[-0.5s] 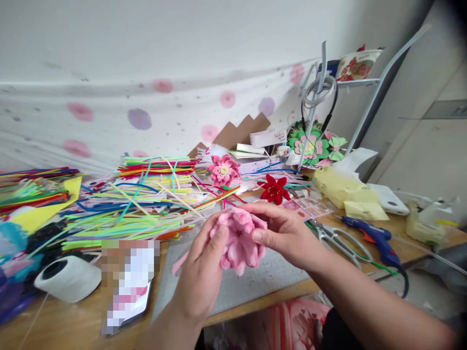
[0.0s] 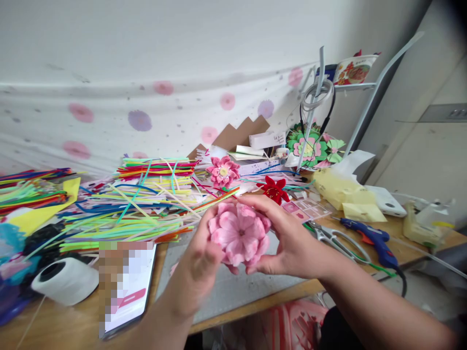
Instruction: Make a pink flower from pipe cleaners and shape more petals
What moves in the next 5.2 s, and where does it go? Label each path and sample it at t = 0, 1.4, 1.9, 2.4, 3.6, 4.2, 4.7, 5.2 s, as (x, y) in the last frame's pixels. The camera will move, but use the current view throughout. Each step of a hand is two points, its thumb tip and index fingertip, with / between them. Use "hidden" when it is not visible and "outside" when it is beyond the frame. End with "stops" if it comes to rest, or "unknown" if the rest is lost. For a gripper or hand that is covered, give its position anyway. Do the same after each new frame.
light pink pipe cleaner flower: (239, 234) (241, 251) (239, 248) (229, 243) (229, 227) (226, 229) (215, 232) (204, 236)
right hand: (248, 279)/(240, 199) (237, 296)/(222, 222) (241, 307)/(229, 214) outside/(231, 212) (238, 265)/(240, 238) (236, 248)/(238, 251) (256, 284)/(255, 200) (242, 282)/(239, 204)

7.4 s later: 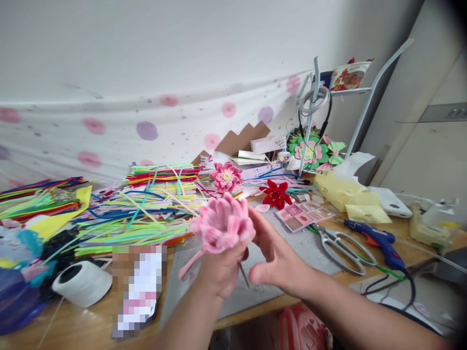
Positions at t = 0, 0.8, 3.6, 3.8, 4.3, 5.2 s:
light pink pipe cleaner flower: (254, 222) (261, 150) (210, 214) stops
small pink petal: (261, 208) (238, 224) (235, 229) stops
large bundle of pink and blue pipe cleaners: (264, 180) (264, 180) (263, 144) (259, 141) (275, 135) (263, 189)
right hand: (247, 284)/(242, 213) (284, 185)/(282, 188) (269, 149)/(269, 147) (266, 144)/(265, 143) (289, 145)/(292, 144) (273, 164)/(272, 165)

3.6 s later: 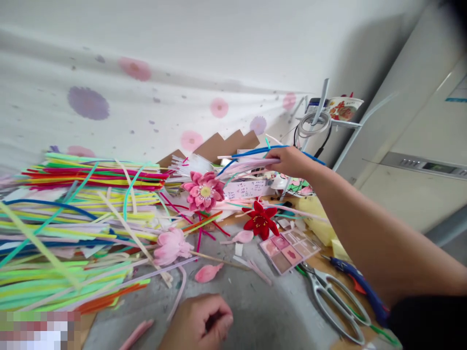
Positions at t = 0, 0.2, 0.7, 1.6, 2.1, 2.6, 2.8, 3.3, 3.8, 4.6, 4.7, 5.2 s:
large bundle of pink and blue pipe cleaners: (259, 161) (258, 157) (281, 154) (251, 214) stops
small bunch of pale pink pipe cleaners: hidden hidden hidden hidden hidden hidden (251, 215) (254, 148) (217, 324) (219, 342) (221, 342) (228, 348)
left hand: (230, 319)/(229, 334) (229, 318)/(229, 335) (230, 326)/(229, 344) (229, 321)/(229, 335) (229, 325)/(230, 340) (230, 328)/(233, 341) (230, 326)/(233, 339) (229, 322)/(230, 339) (200, 291)/(214, 265) (225, 299)/(226, 304) (225, 299)/(225, 307) (227, 300)/(229, 320)
right hand: (267, 168)/(265, 166) (266, 163)/(263, 160) (295, 170)/(296, 169) (267, 187)/(264, 187) (257, 210)/(252, 205) (249, 214)/(248, 210) (250, 213)/(247, 213) (257, 156)/(254, 158) (189, 294)/(193, 315) (223, 283)/(227, 284) (224, 281)/(231, 285) (230, 268)/(233, 279)

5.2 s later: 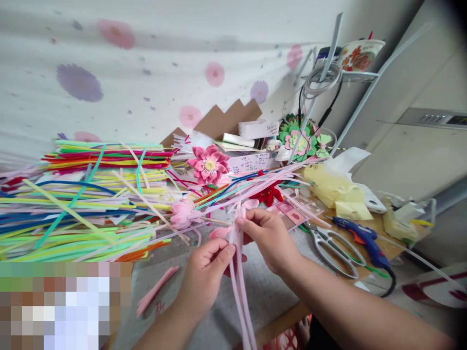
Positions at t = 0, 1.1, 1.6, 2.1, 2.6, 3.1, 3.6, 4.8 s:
small bunch of pale pink pipe cleaners: (238, 274) (244, 308) (253, 319) (239, 303) (221, 304) (221, 310) (205, 299) (233, 293)
left hand: (236, 245)/(238, 259) (251, 252)/(251, 258) (268, 277)/(268, 284) (245, 259)/(249, 263) (252, 274)/(254, 277) (255, 276)/(253, 292) (214, 268)/(211, 269) (255, 250)/(252, 255)
right hand: (236, 221)/(239, 229) (248, 215)/(246, 208) (266, 212)/(264, 205) (250, 250)/(256, 253) (290, 209)/(293, 210) (284, 259)/(272, 265) (250, 245)/(254, 250) (244, 228)/(237, 231)

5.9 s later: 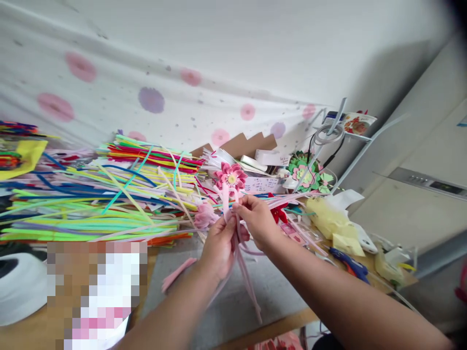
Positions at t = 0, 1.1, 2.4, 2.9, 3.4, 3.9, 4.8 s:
small bunch of pale pink pipe cleaners: (237, 245) (235, 249) (249, 245) (248, 255) (239, 267) (230, 247) (251, 273)
left hand: (239, 216)/(240, 216) (240, 222)/(246, 228) (250, 231)/(257, 247) (253, 229)/(257, 237) (247, 222)/(250, 227) (209, 200)/(212, 205) (235, 223)/(238, 225)
right hand: (233, 205)/(239, 209) (238, 199)/(239, 195) (255, 205)/(255, 208) (250, 208)/(249, 214) (241, 219)/(238, 227) (220, 255)/(214, 258) (243, 279)/(244, 292)

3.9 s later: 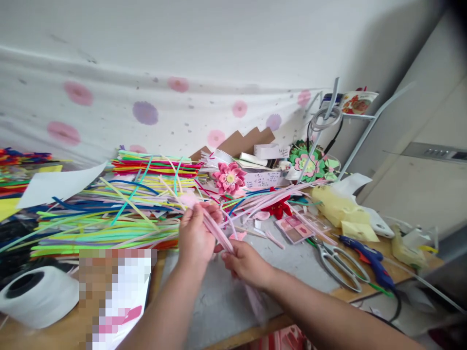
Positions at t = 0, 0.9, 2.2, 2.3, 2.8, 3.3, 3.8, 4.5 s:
light pink pipe cleaner flower: (208, 218) (208, 218) (247, 185) (251, 186) (266, 186) (261, 192) (247, 208) (266, 185)
small bunch of pale pink pipe cleaners: (228, 247) (251, 270) (216, 267) (217, 267) (219, 265) (226, 267) (232, 249) (231, 249)
left hand: (202, 204)/(206, 208) (231, 223)/(235, 225) (211, 230)/(212, 235) (213, 230)/(214, 235) (219, 230)/(217, 235) (225, 232)/(223, 237) (238, 199)/(229, 208) (228, 201)/(227, 205)
right hand: (220, 256)/(215, 258) (243, 276)/(246, 289) (241, 192)/(236, 186) (244, 194)/(241, 188) (261, 189)/(260, 180) (259, 198)/(260, 188) (248, 212)/(243, 200) (256, 190)/(252, 189)

